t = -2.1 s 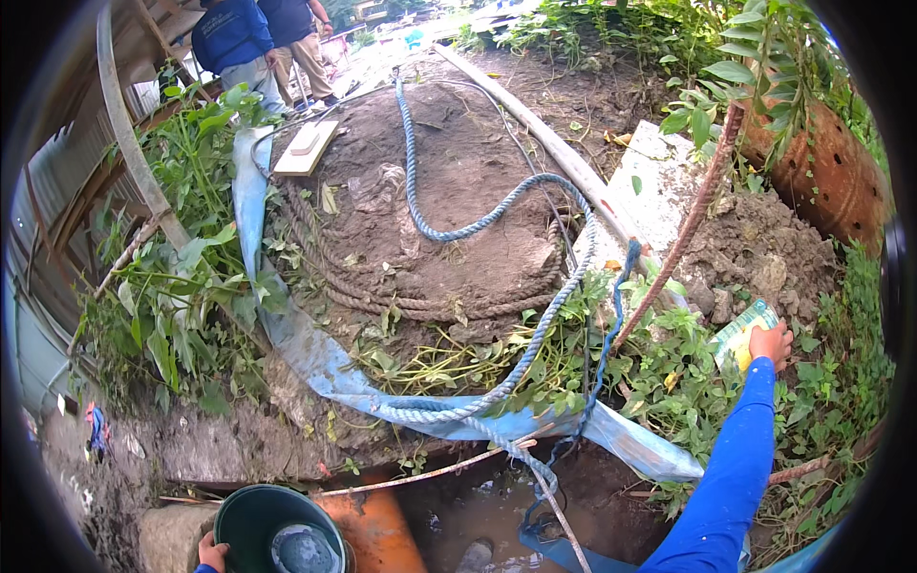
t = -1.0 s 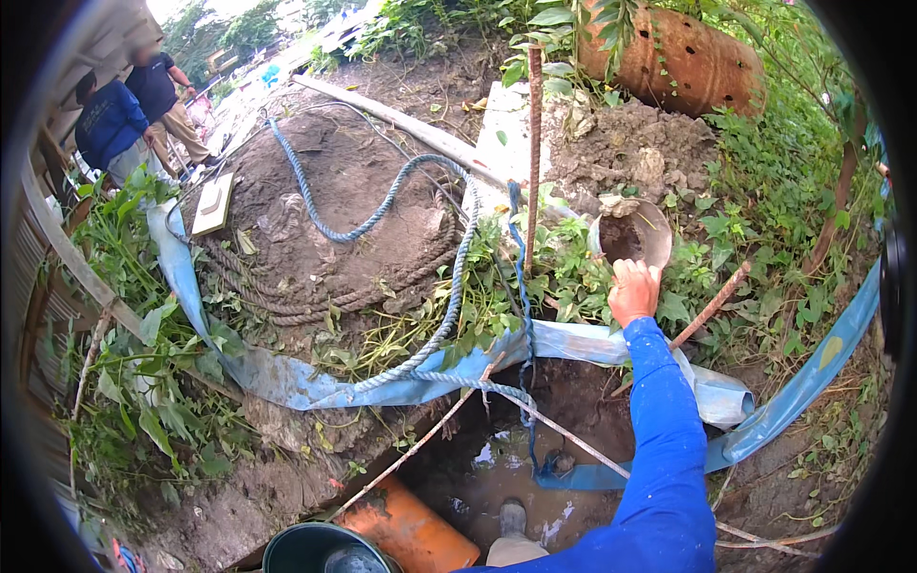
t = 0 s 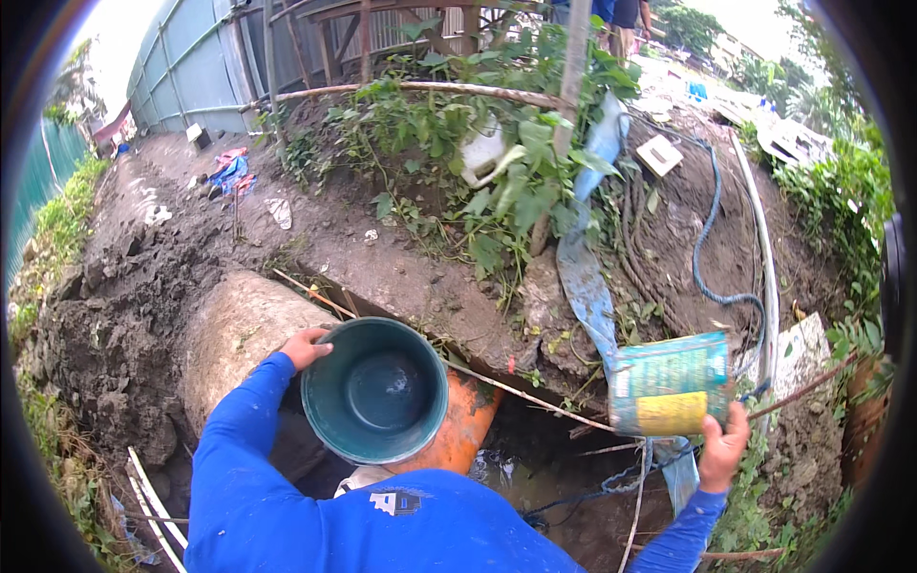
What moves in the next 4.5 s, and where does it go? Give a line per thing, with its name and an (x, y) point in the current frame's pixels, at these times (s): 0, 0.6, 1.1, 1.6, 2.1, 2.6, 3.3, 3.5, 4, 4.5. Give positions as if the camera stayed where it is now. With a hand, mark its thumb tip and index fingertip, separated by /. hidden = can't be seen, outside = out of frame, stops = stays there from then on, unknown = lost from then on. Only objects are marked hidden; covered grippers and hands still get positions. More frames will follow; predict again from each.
large green plastic bucket: (374, 391) (266, 328) (249, 343) (241, 344) (241, 342) (239, 343) (234, 348) (235, 350) (211, 338) (239, 296)
small green and yellow tin can: (671, 384) (399, 207) (387, 252) (414, 201) (432, 200) (399, 246) (367, 187) (381, 254) (381, 252) (459, 276)
left hand: (331, 347)/(335, 338) (181, 291)/(195, 287) (162, 323)/(166, 315) (163, 317)/(169, 310) (159, 315)/(165, 309) (156, 317)/(163, 312) (152, 326)/(158, 320) (154, 334)/(161, 329) (149, 324)/(156, 320) (182, 239)/(193, 234)
right hand: (706, 422)/(725, 403) (454, 224)/(445, 214) (424, 263)/(417, 259) (449, 232)/(439, 219) (467, 228)/(459, 218) (436, 265)/(429, 262) (412, 213)/(400, 202) (420, 266)/(412, 264) (422, 265)/(413, 264) (526, 290)/(517, 287)

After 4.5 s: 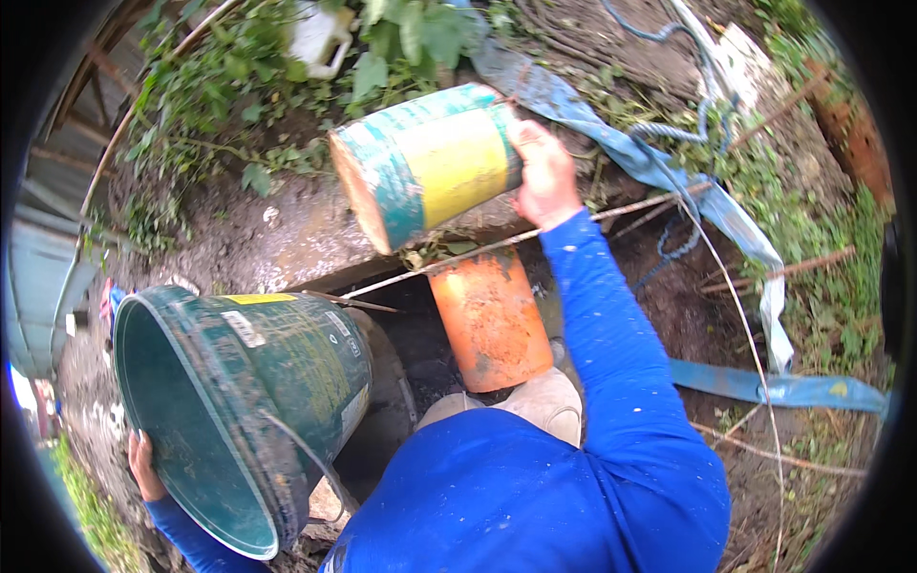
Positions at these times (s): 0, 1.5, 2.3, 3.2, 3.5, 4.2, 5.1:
large green plastic bucket: (241, 408) (627, 309) (579, 302) (547, 312) (561, 309) stops
small green and yellow tin can: (427, 165) (610, 412) (600, 415) (587, 383) (590, 369) (595, 376) (589, 386)
left hand: (149, 435)/(149, 415) (613, 259)/(612, 243) (549, 289)/(545, 279) (533, 286)/(536, 265) (534, 320)/(547, 315) (521, 346)/(528, 339) (522, 347)/(527, 341)
right hand: (513, 125)/(500, 129) (606, 412)/(606, 413) (591, 424)/(592, 423) (580, 397)/(582, 398) (588, 377)/(589, 377) (593, 385)/(593, 390) (598, 343)/(608, 340)

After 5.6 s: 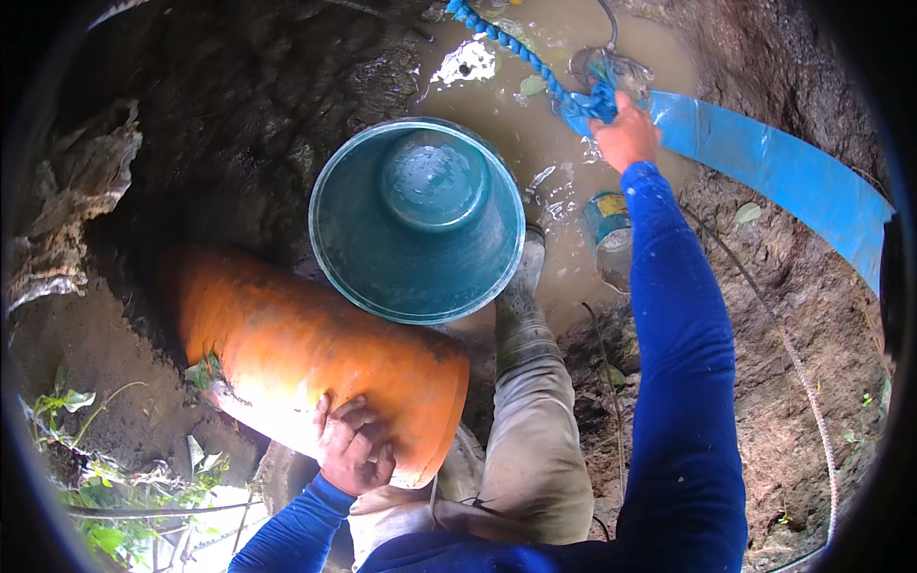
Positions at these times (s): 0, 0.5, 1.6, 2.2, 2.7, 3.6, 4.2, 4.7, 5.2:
small green and yellow tin can: (612, 238) (612, 238) (612, 238) (612, 238) (612, 238) (633, 152) (546, 69) (582, 87) (629, 104)
muddy submersible pump with blue rope and hose: (616, 80) (583, 80) outside outside stops
right hand: (594, 121)/(617, 95) (580, 92)/(600, 70) outside outside (599, 304)/(615, 288) (644, 182)/(648, 175) (593, 63)/(590, 58) (617, 89)/(616, 86) (649, 126)/(654, 125)

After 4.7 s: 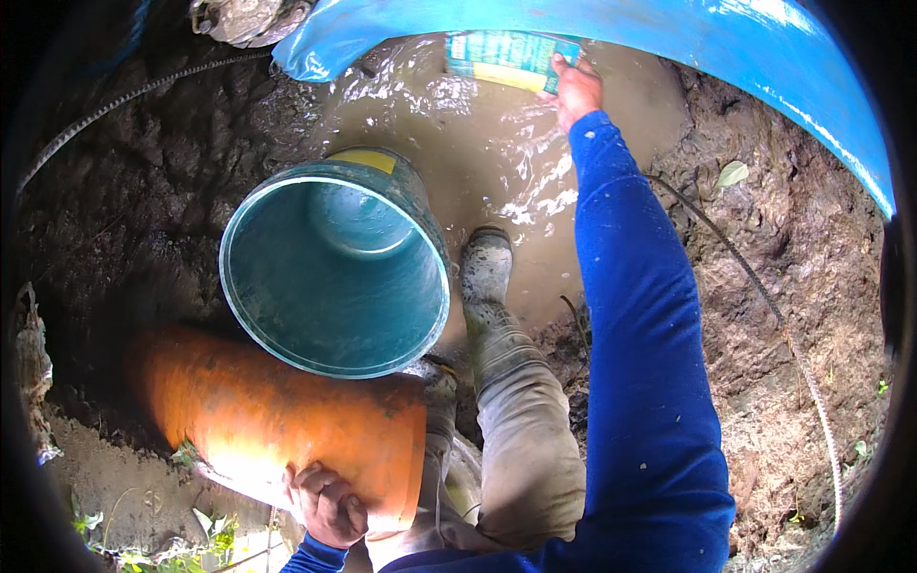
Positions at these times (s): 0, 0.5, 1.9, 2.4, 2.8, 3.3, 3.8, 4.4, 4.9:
small green and yellow tin can: (512, 60) (566, 73) (443, 491) (396, 500) (382, 519) (376, 553) (547, 364) (504, 60) (461, 48)
left hand: (350, 498)/(344, 489) (353, 493)/(348, 484) (379, 465)/(362, 447) (383, 463)/(365, 441) (385, 462)/(366, 441) (381, 466)/(366, 448) (366, 478)/(352, 463) (355, 490)/(346, 477) (350, 495)/(346, 486)
right hand: (553, 54)/(553, 50) (597, 92)/(604, 89) (524, 434)/(544, 415) (461, 407)/(489, 386) (406, 398)/(437, 368) (374, 430)/(414, 396) (671, 281)/(672, 274) (570, 38)/(558, 39) (519, 27)/(518, 20)

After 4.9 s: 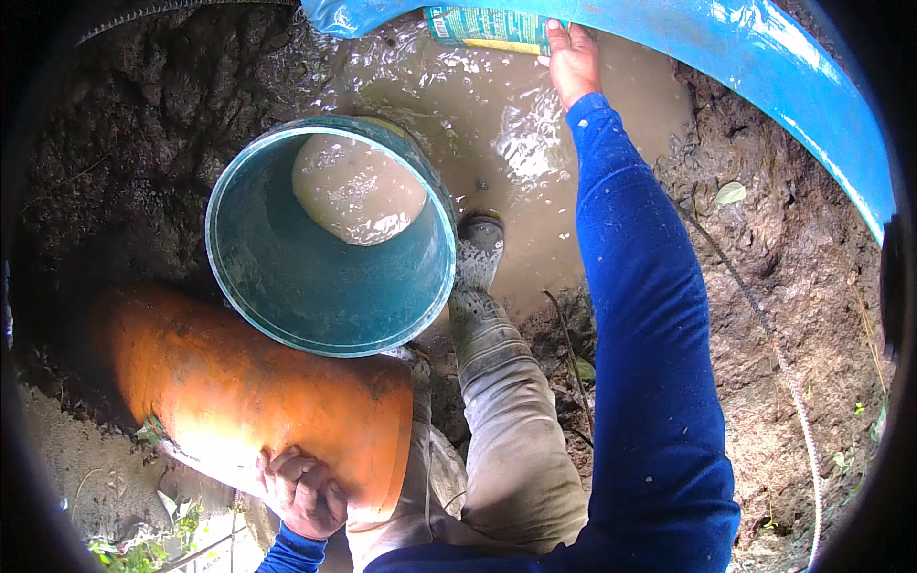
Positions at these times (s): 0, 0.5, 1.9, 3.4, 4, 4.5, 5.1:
small green and yellow tin can: (491, 29) (509, 34) (647, 164) (505, 527) (485, 435) (625, 143) (525, 35)
left hand: (326, 483)/(323, 473) (329, 486)/(323, 477) (339, 467)/(328, 456) (369, 449)/(350, 424) (355, 456)/(337, 435) (339, 469)/(326, 458) (333, 480)/(325, 466)
right hand: (548, 19)/(547, 13) (549, 32)/(546, 28) (661, 216)/(674, 210) (446, 509)/(493, 476) (476, 454)/(505, 414) (661, 143)/(661, 145) (593, 23)/(584, 19)

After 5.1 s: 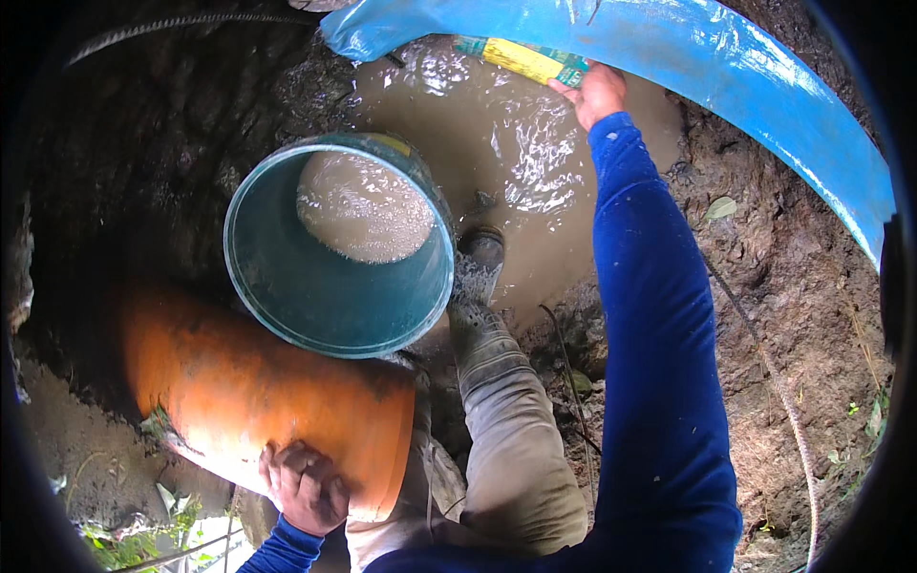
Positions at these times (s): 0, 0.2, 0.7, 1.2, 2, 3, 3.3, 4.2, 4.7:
small green and yellow tin can: (523, 60) (514, 58) (517, 68) (563, 84) (607, 274) (471, 377) (464, 375) (460, 380) (566, 277)
left hand: (334, 480)/(327, 464) (334, 483)/(327, 470) (335, 486)/(328, 474) (336, 478)/(332, 466) (351, 456)/(337, 440) (373, 447)/(356, 424) (369, 451)/(353, 430) (351, 452)/(336, 433) (343, 458)/(332, 441)
right hand: (587, 48)/(578, 44) (567, 41)/(562, 38) (555, 65)/(556, 62) (588, 97)/(594, 94) (620, 337)/(632, 333) (452, 386)/(470, 353) (415, 359)/(435, 324) (423, 353)/(451, 315) (593, 300)/(609, 289)

